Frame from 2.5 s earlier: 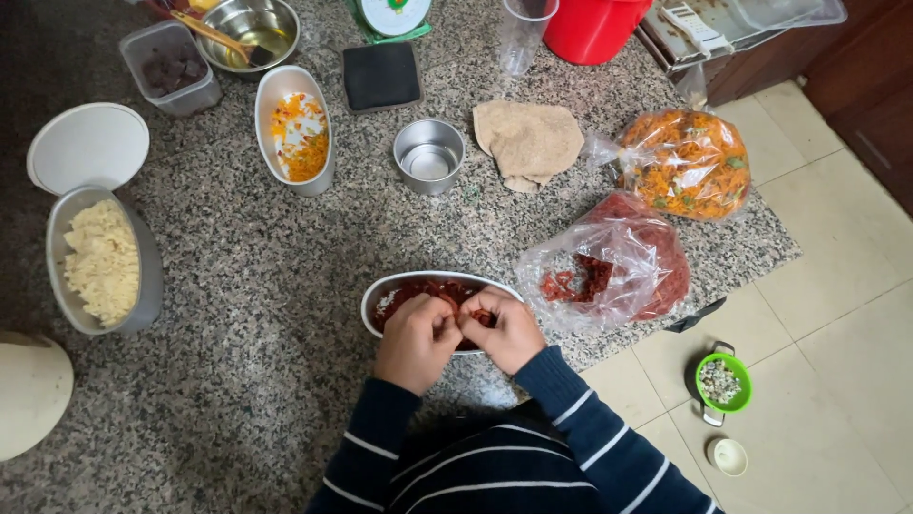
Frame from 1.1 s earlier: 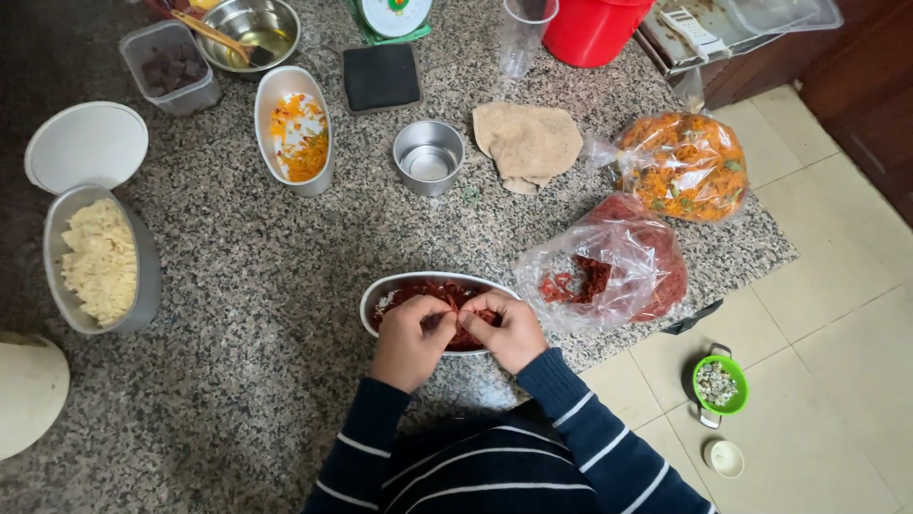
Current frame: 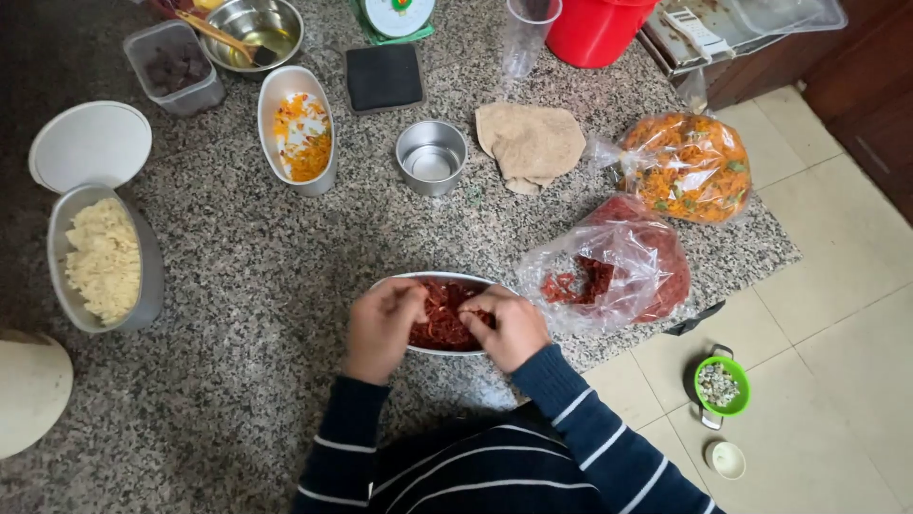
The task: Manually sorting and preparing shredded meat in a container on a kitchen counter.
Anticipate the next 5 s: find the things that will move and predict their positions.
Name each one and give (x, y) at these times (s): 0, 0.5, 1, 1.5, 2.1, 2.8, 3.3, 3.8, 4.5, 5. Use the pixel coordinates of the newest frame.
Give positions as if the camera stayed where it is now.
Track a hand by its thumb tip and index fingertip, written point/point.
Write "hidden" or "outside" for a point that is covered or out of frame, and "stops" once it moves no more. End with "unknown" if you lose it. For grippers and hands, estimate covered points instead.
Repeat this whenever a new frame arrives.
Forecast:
shredded red dried meat: (449, 313) (462, 313) (471, 311) (464, 314) (471, 311) (463, 313) (466, 311) (455, 313) stops
left hand: (424, 291)/(426, 293) (407, 318)/(395, 317) (464, 312)/(462, 301) (460, 314)/(459, 310) (451, 310)/(456, 303) (442, 299)/(447, 298) (454, 305)/(454, 303) (424, 294)/(429, 294) (438, 293)/(438, 299) (447, 298)/(444, 304)
right hand: (460, 321)/(459, 309) (494, 284)/(473, 294) (482, 315)/(468, 281) (476, 301)/(462, 289) (472, 326)/(469, 269) (450, 343)/(440, 285) (451, 330)/(449, 284) (471, 311)/(468, 302) (458, 314)/(459, 314) (468, 307)/(462, 318)

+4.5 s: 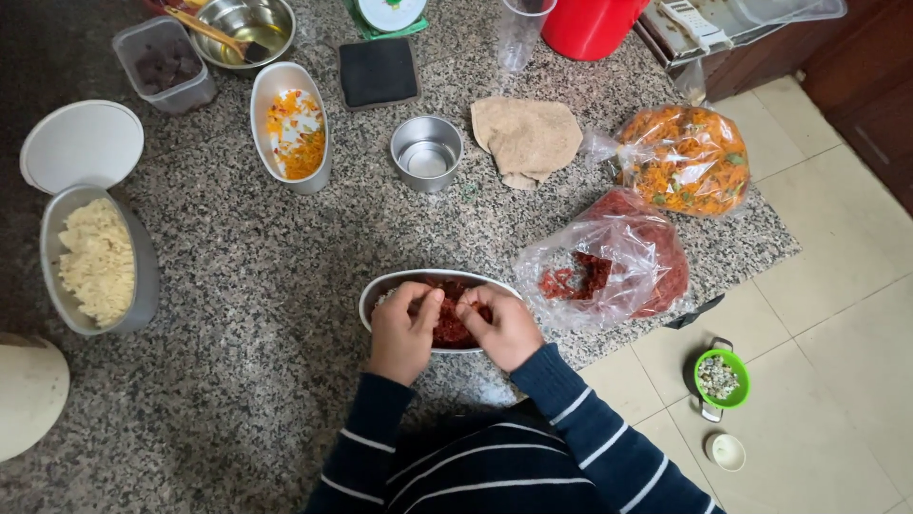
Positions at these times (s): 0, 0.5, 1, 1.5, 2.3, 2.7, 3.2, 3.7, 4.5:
left hand: (435, 291)/(434, 297) (444, 296)/(441, 301) (453, 317)/(438, 314) (425, 295)/(425, 300) (444, 306)/(446, 301) (462, 307)/(465, 287) (449, 298)/(452, 287) (423, 292)/(427, 292) (436, 290)/(438, 299)
right hand: (454, 312)/(456, 312) (465, 304)/(459, 315) (478, 305)/(471, 314) (467, 313)/(466, 316) (469, 299)/(470, 302) (478, 294)/(471, 290) (468, 298)/(461, 290) (476, 300)/(467, 295) (458, 310)/(458, 309)

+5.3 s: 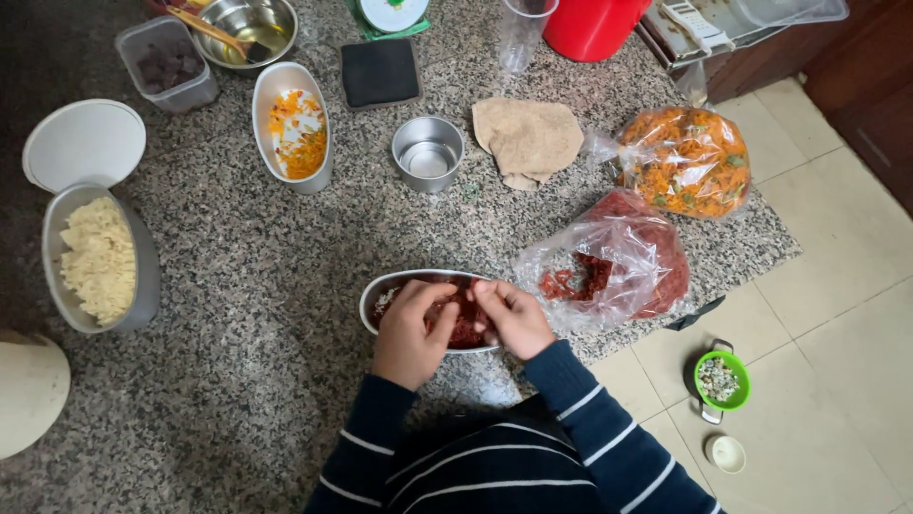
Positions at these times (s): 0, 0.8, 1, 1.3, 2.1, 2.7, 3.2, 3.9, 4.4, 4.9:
left hand: (454, 302)/(455, 289) (443, 296)/(443, 301) (457, 309)/(456, 296) (462, 307)/(459, 297) (429, 294)/(430, 298) (448, 300)/(450, 302) (454, 302)/(456, 299) (457, 306)/(452, 299) (443, 298)/(442, 301) (448, 302)/(445, 307)
right hand: (475, 286)/(470, 300) (471, 300)/(470, 305) (465, 297)/(466, 309) (482, 287)/(469, 287) (483, 301)/(476, 295) (468, 311)/(464, 296) (465, 315)/(468, 292) (463, 316)/(465, 293) (475, 308)/(471, 290) (470, 314)/(462, 299)

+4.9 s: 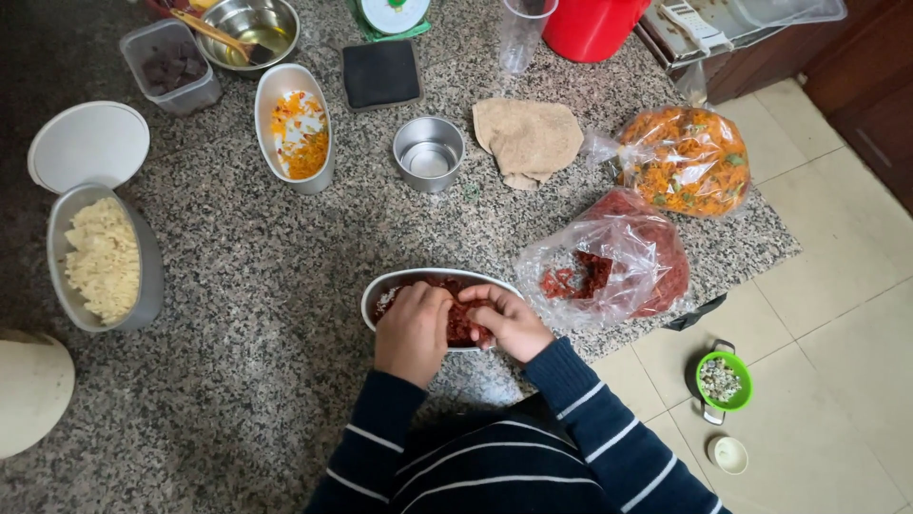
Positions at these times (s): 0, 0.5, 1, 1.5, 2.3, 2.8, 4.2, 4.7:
left hand: (449, 301)/(447, 306) (439, 307)/(434, 305) (444, 294)/(444, 300) (447, 291)/(445, 301) (457, 297)/(454, 304) (424, 301)/(424, 305) (440, 294)/(446, 295) (446, 302)/(446, 286)

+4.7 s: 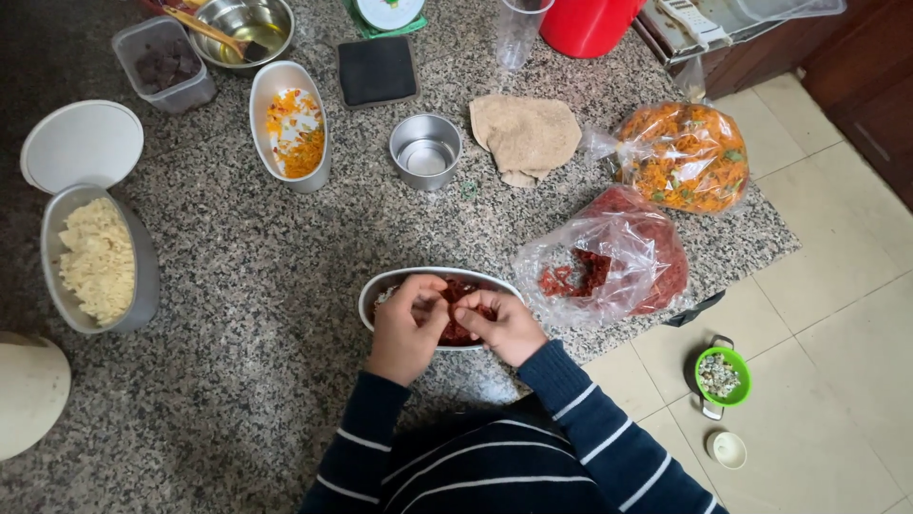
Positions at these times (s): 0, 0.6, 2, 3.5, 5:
left hand: (443, 301)/(443, 285) (455, 305)/(455, 290) (458, 303)/(462, 302) (454, 305)/(453, 307) (448, 305)/(451, 297)

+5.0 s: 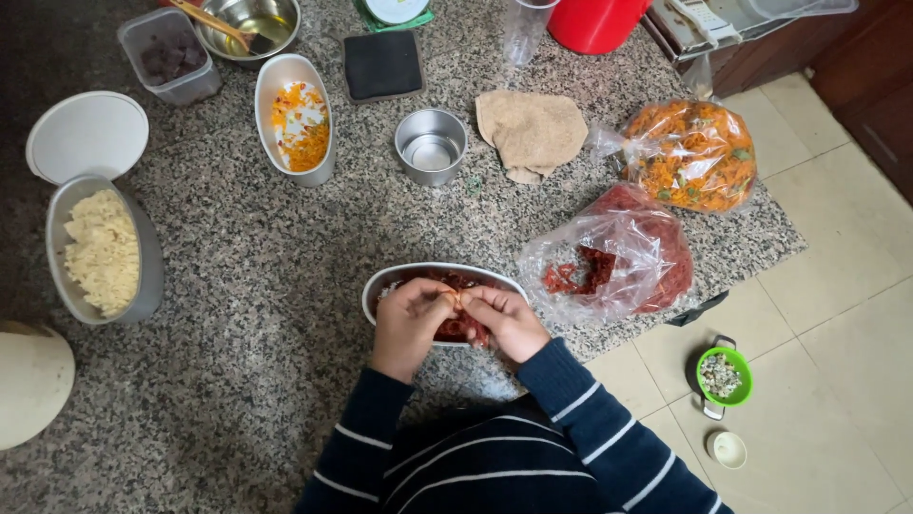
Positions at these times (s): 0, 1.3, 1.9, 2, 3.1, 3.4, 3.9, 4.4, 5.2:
shredded red dried meat: (459, 304) (464, 304) (464, 304) (461, 304) (484, 297) (474, 303) (464, 305) stops
left hand: (450, 301)/(452, 293) (454, 298)/(455, 296) (445, 298)/(447, 296) (442, 300)/(442, 298) (487, 302)/(485, 272) (463, 300)/(464, 290) (449, 295)/(452, 293) (453, 291)/(452, 277) (454, 302)/(454, 282)
right hand: (465, 299)/(458, 304) (466, 300)/(468, 301) (482, 306)/(486, 308) (477, 310)/(485, 309) (497, 278)/(486, 264) (479, 293)/(471, 276) (475, 297)/(467, 290) (470, 298)/(468, 297) (473, 307)/(468, 299)

